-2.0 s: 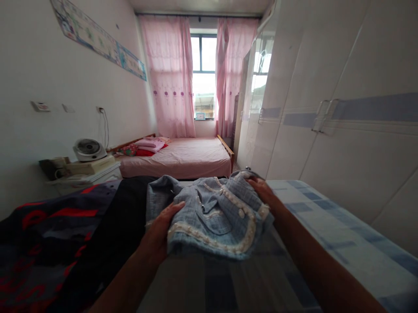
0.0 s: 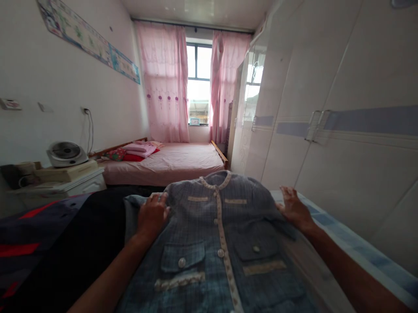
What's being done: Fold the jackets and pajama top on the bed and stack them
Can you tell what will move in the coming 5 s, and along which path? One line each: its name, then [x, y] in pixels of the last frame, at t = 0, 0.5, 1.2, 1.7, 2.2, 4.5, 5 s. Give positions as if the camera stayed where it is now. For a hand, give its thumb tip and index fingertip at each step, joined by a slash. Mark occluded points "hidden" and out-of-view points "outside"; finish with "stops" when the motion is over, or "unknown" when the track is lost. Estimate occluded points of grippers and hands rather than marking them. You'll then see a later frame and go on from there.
light blue tweed jacket with white trim: [216, 243] [224, 288] [224, 288] [224, 288] [220, 248] [226, 256] [228, 250]
right hand: [279, 202]/[281, 189] [291, 281]/[291, 286] [334, 312]/[324, 295] [304, 248]/[302, 243] [295, 201]/[289, 189] unknown

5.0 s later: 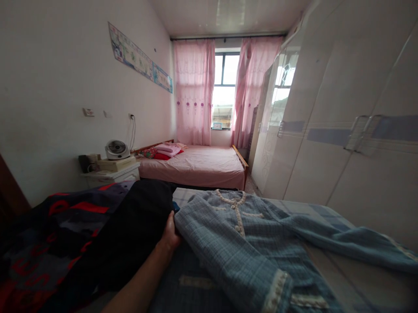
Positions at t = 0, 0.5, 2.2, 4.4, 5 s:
light blue tweed jacket with white trim: [243, 250] [242, 251] [242, 249] [231, 254] [233, 260]
left hand: [184, 212]/[189, 212] [179, 217]/[183, 214] [203, 219]/[201, 210] [180, 254]/[183, 241] [208, 276]/[204, 269]

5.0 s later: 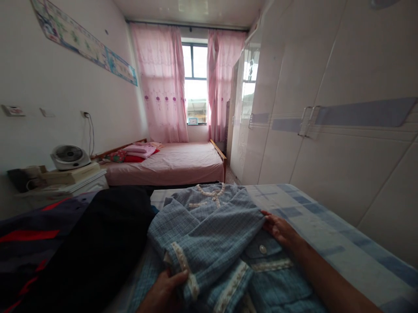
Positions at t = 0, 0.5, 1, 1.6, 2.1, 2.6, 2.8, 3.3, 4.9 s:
light blue tweed jacket with white trim: [214, 248] [215, 241] [208, 228] [203, 226] [220, 256] [225, 280] [224, 286] [219, 283] [257, 268]
left hand: [193, 270]/[189, 264] [209, 243]/[214, 234] [223, 257]/[227, 235] [222, 252]/[227, 235] unknown
right hand: [264, 217]/[262, 211] [246, 210]/[242, 200] [227, 185]/[228, 181] [217, 180]/[218, 180] [267, 265]/[260, 256] outside outside [235, 230]/[232, 217] [245, 280]/[226, 268]

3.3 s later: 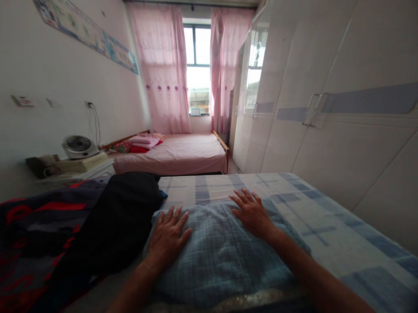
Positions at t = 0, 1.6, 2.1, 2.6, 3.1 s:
light blue tweed jacket with white trim: [222, 252] [255, 238] [266, 240] [257, 239] [259, 232]
left hand: [189, 230]/[187, 213] [241, 203]/[243, 193] [245, 210]/[249, 201] [262, 245]/[263, 228] [242, 232]/[251, 225]
right hand: [237, 210]/[234, 199] [244, 248]/[228, 239] [328, 237]/[325, 217] [280, 239]/[287, 227] [278, 227]/[269, 222]

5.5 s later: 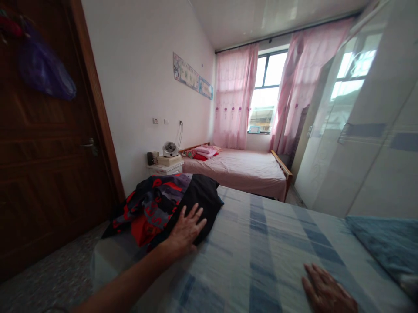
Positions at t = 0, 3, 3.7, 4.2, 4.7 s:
black and red hooded jacket with 87 print: [170, 202] [281, 251] [284, 268] [297, 293] [273, 294]
left hand: [199, 243]/[209, 220] [215, 163]/[213, 149] [235, 251]/[230, 242] [221, 199]/[221, 202] [220, 216]/[219, 213]
right hand: [315, 292]/[303, 278] [385, 283]/[369, 256] outside/[334, 301] outside [414, 310]/[396, 296]

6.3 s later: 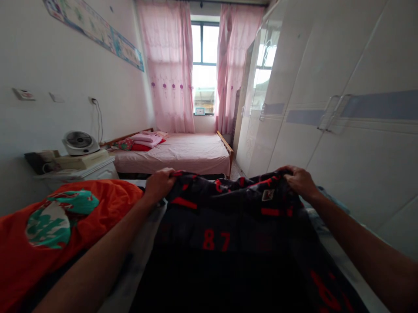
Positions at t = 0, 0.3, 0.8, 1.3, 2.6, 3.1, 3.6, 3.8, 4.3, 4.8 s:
black and red hooded jacket with 87 print: [232, 243] [226, 245] [225, 257] [226, 260] [235, 276] [235, 267] [234, 259] [235, 264] [235, 270] [236, 286]
left hand: [178, 176]/[178, 176] [168, 188]/[167, 177] outside/[129, 295] outside/[141, 290] outside unknown
right hand: [285, 176]/[276, 172] [265, 187]/[265, 176] [308, 248]/[299, 244] outside/[269, 295] outside unknown

